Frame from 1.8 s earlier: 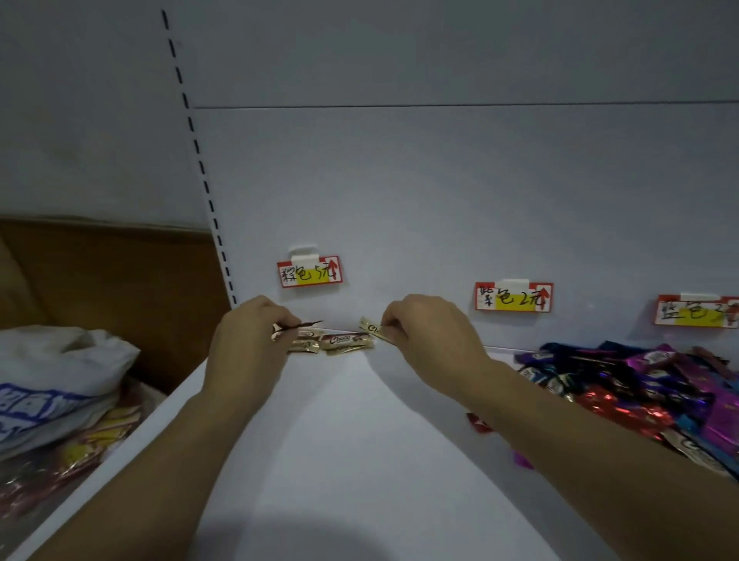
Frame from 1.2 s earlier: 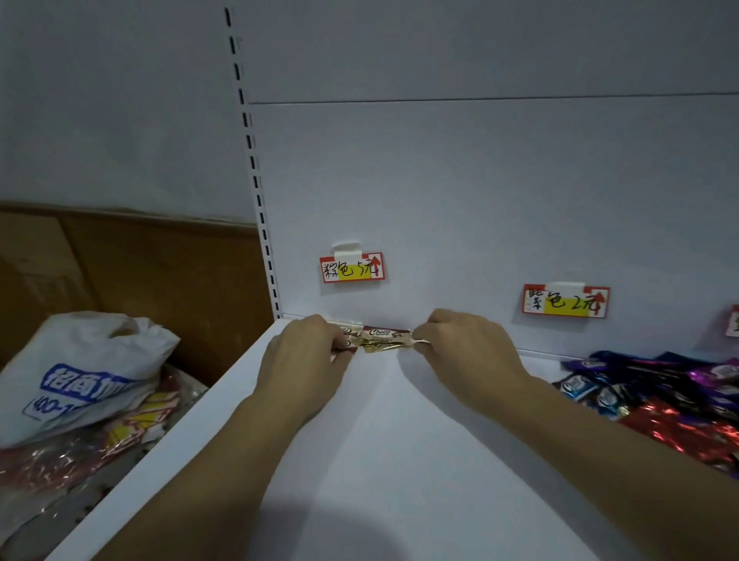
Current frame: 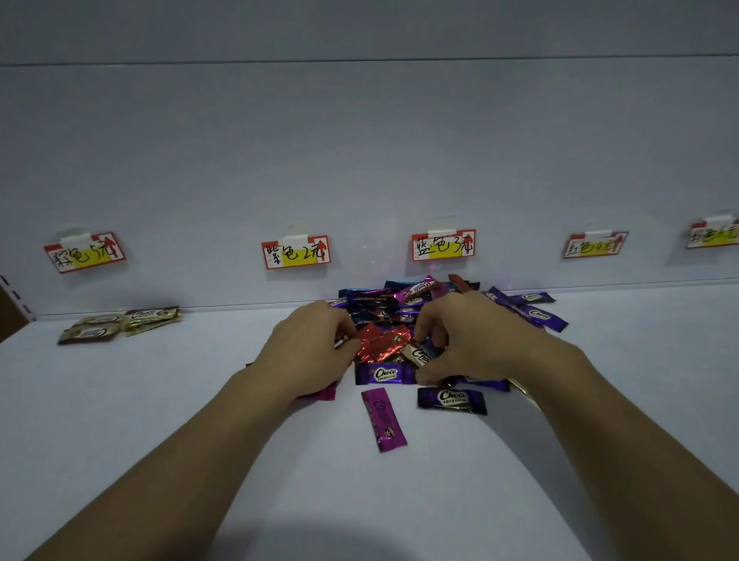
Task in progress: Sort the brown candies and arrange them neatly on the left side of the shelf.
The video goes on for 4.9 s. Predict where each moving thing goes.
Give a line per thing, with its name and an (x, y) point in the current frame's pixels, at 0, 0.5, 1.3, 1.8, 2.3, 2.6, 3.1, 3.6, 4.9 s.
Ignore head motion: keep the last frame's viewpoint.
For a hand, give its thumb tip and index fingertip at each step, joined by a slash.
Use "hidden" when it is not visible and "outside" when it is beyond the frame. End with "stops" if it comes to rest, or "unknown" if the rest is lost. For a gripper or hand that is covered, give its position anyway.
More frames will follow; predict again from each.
brown and gold candy: (418, 356) (429, 335) (440, 312) (438, 307) (308, 292) (181, 300) (133, 315) (141, 315) (141, 315)
brown and gold candy: hidden hidden (428, 376) (420, 368) (238, 329) (86, 320) (90, 342) (81, 342) (81, 342)
left hand: (360, 336)/(358, 329) (360, 339)/(358, 325) (413, 358)/(424, 346) (408, 363)/(408, 358) (224, 330)/(229, 328) (77, 325)/(84, 317) (70, 340)/(84, 334) (280, 297)/(289, 280) (367, 358)/(362, 327)
right hand: (411, 377)/(412, 338) (427, 330)/(417, 321) (446, 305)/(441, 302) (440, 297)/(435, 296) (316, 286)/(318, 289) (199, 291)/(189, 293) (160, 312)/(153, 313) (376, 284)/(367, 281) (390, 351)/(369, 337)

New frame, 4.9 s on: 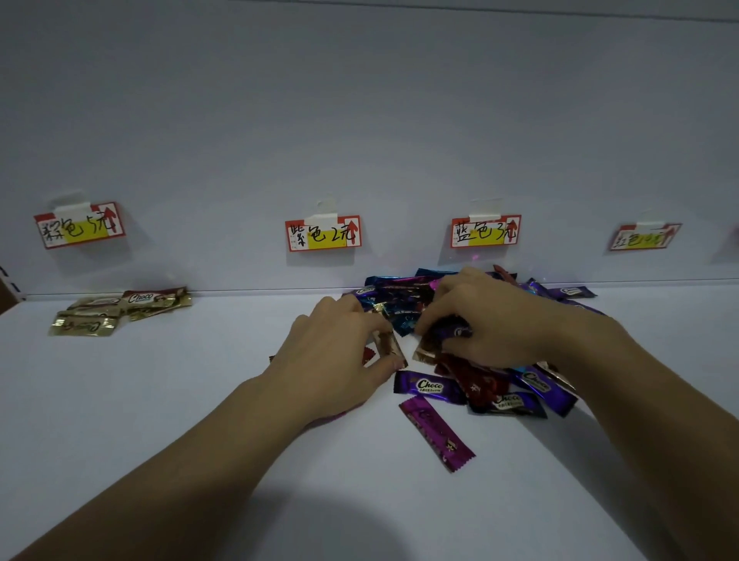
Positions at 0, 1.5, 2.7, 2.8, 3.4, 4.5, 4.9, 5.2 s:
brown and gold candy: (388, 342) (224, 280) hidden hidden hidden hidden hidden hidden
brown and gold candy: (426, 353) (325, 258) hidden hidden hidden hidden hidden hidden
brown and gold candy: hidden hidden hidden hidden hidden (425, 328) (434, 326) (444, 316)
brown and gold candy: hidden hidden hidden hidden (574, 376) (574, 376) (574, 376) (590, 382)
left hand: (406, 352)/(395, 317) (199, 274)/(213, 287) (178, 318)/(195, 300) (237, 301)/(256, 281) (413, 323)/(418, 293) (416, 331)/(433, 306) (414, 322)/(428, 326) (423, 318)/(434, 320)
right hand: (430, 344)/(405, 329) (338, 267)/(334, 256) (331, 278)/(327, 272) (400, 276)/(383, 269) (548, 270)/(506, 272) (549, 374)/(521, 336) (537, 295)/(525, 286) (552, 380)/(530, 346)

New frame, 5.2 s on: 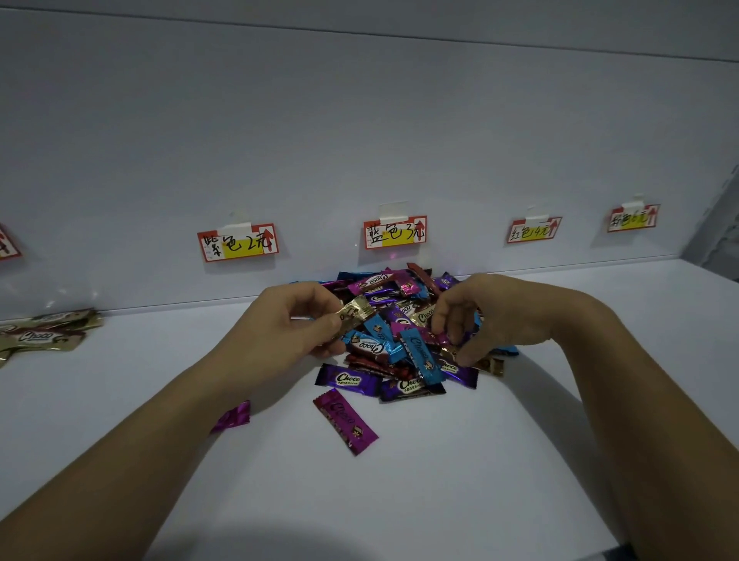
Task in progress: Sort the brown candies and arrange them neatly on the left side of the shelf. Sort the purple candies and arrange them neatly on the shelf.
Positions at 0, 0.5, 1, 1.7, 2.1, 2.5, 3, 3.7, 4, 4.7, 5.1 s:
brown and gold candy: (352, 315) (348, 320) (262, 305) outside hidden hidden hidden hidden hidden hidden hidden
brown and gold candy: (479, 361) (455, 343) (352, 297) (1, 330) hidden hidden hidden hidden hidden hidden hidden
purple candy: hidden hidden hidden hidden hidden hidden hidden (319, 355) (321, 360) (245, 302) (213, 309)
purple candy: hidden hidden hidden hidden hidden hidden hidden (368, 296) (391, 308) (325, 283) (239, 295)
left hand: (333, 318)/(343, 319) (332, 321)/(359, 309) (250, 309)/(253, 304) outside (3, 357)/(29, 337) (253, 305)/(260, 274) (319, 340)/(319, 308) (326, 350)/(332, 336) (337, 363)/(343, 339) (238, 308)/(240, 304) (203, 309)/(211, 302)
right hand: (454, 363)/(434, 334) (465, 357)/(445, 331) (350, 295)/(354, 291) (32, 318)/(37, 315) (114, 301)/(116, 291) (346, 270)/(331, 266) (348, 307)/(326, 278) (387, 289)/(360, 274) (401, 314)/(365, 305) (328, 293)/(320, 278) (258, 290)/(254, 288)

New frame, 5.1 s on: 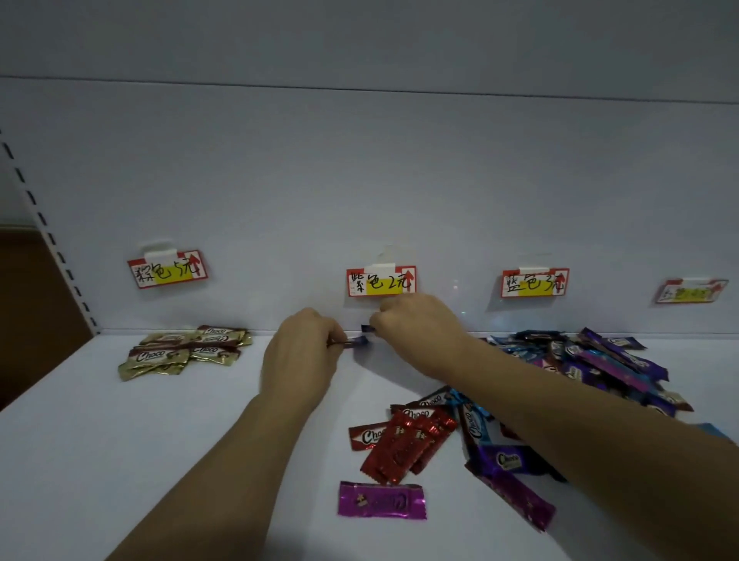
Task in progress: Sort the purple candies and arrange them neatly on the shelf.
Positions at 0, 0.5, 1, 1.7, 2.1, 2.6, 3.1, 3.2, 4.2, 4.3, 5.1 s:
purple candy: (371, 330) (391, 339) (391, 339) (391, 339) (391, 339) (391, 339) hidden hidden hidden hidden hidden
purple candy: (509, 459) (509, 459) (509, 459) (509, 459) (517, 464) (355, 341) (351, 345) (355, 346) (364, 351) stops
purple candy: hidden hidden hidden (532, 420) (528, 380) (424, 339) (402, 339) stops
left hand: (337, 339)/(344, 334) (339, 340)/(350, 329) (473, 404)/(473, 350) (530, 428)/(499, 426) (534, 474)/(533, 451) (356, 341)/(352, 342) (354, 345)/(355, 335) (364, 348)/(367, 336) (461, 406)/(479, 410) (460, 390)/(477, 392) (506, 350)/(514, 326)
right hand: (389, 327)/(383, 324) (423, 324)/(398, 314) (527, 348)/(500, 338) (546, 424)/(510, 406) (538, 387)/(523, 376) (433, 347)/(439, 338) (427, 329)/(423, 308) (453, 320)/(449, 302) (534, 408)/(521, 396) (542, 399)/(538, 386) (569, 330)/(568, 315)

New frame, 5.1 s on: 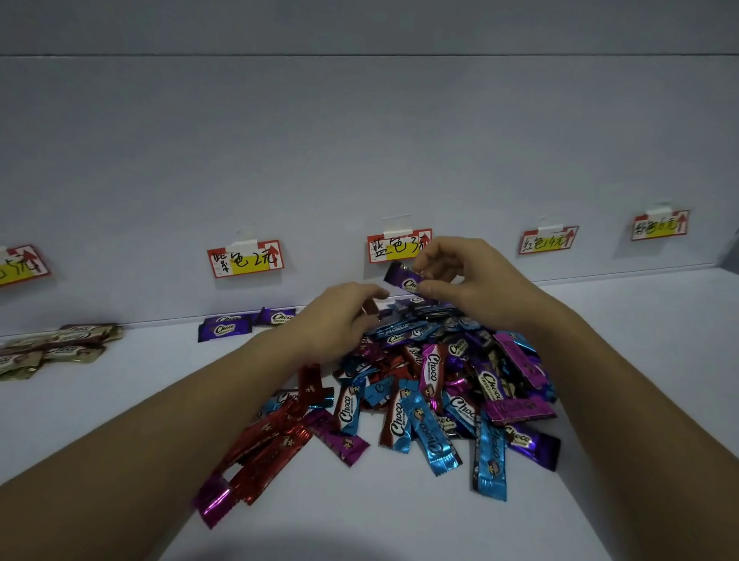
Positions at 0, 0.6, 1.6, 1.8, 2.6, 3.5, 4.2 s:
purple candy: (406, 279) (323, 292) (283, 317) stops
purple candy: hidden (224, 310) (220, 329) (220, 329) (220, 329) (220, 329) hidden
purple candy: hidden hidden hidden hidden hidden (343, 324) (217, 323)
purple candy: hidden hidden hidden hidden hidden (409, 295) (279, 297)
left hand: (376, 313)/(387, 290) (219, 313)/(237, 290) (293, 356)/(307, 328) (309, 358)/(323, 332) (394, 349)/(390, 344) (325, 310)/(342, 307) (200, 328)/(207, 323)
right hand: (417, 286)/(414, 272) (339, 284)/(328, 283) (373, 312)/(357, 308) (381, 315)/(366, 313) (437, 316)/(413, 310) (415, 290)/(410, 285) (285, 286)/(279, 285)

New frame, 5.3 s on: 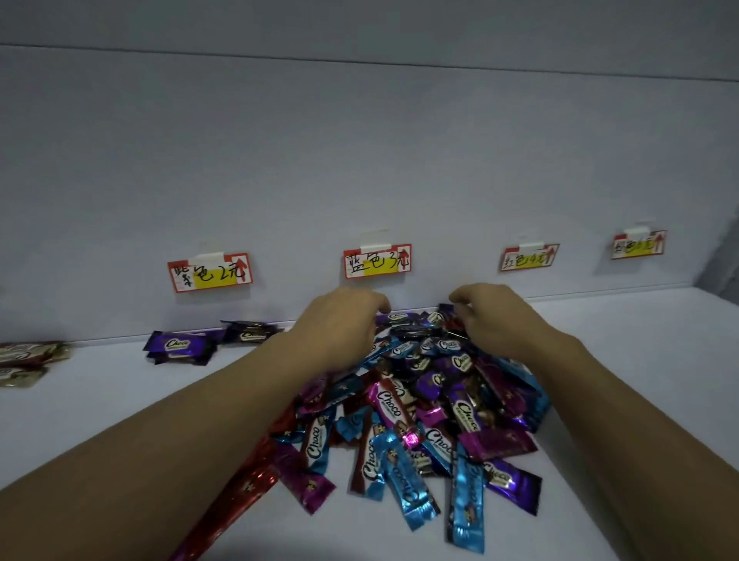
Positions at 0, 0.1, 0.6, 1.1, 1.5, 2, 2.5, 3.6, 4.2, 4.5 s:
purple candy: (396, 317) (405, 316) (406, 319) (261, 300) (163, 327) (176, 365) (166, 367) stops
purple candy: hidden (448, 312) (454, 315) (361, 304) (254, 302) (238, 321) hidden (236, 321) hidden hidden
purple candy: hidden hidden hidden hidden hidden hidden hidden (447, 318) (253, 306) (159, 326)
purple candy: hidden hidden hidden hidden hidden hidden hidden (473, 322) (393, 286) (248, 301)
left hand: (371, 315)/(389, 304) (380, 311)/(398, 301) (384, 310)/(390, 316) (241, 297)/(256, 285) (143, 332)/(161, 318) (169, 357)/(181, 347) (261, 357)/(277, 328) (432, 315)/(429, 304) (249, 302)/(246, 301) (154, 331)/(158, 327)
right hand: (456, 306)/(453, 308) (446, 311)/(459, 320) (458, 316)/(452, 303) (363, 306)/(362, 296) (266, 297)/(264, 298) (248, 314)/(249, 306) (408, 298)/(395, 285) (481, 309)/(472, 311) (391, 271)/(396, 280) (242, 289)/(257, 295)

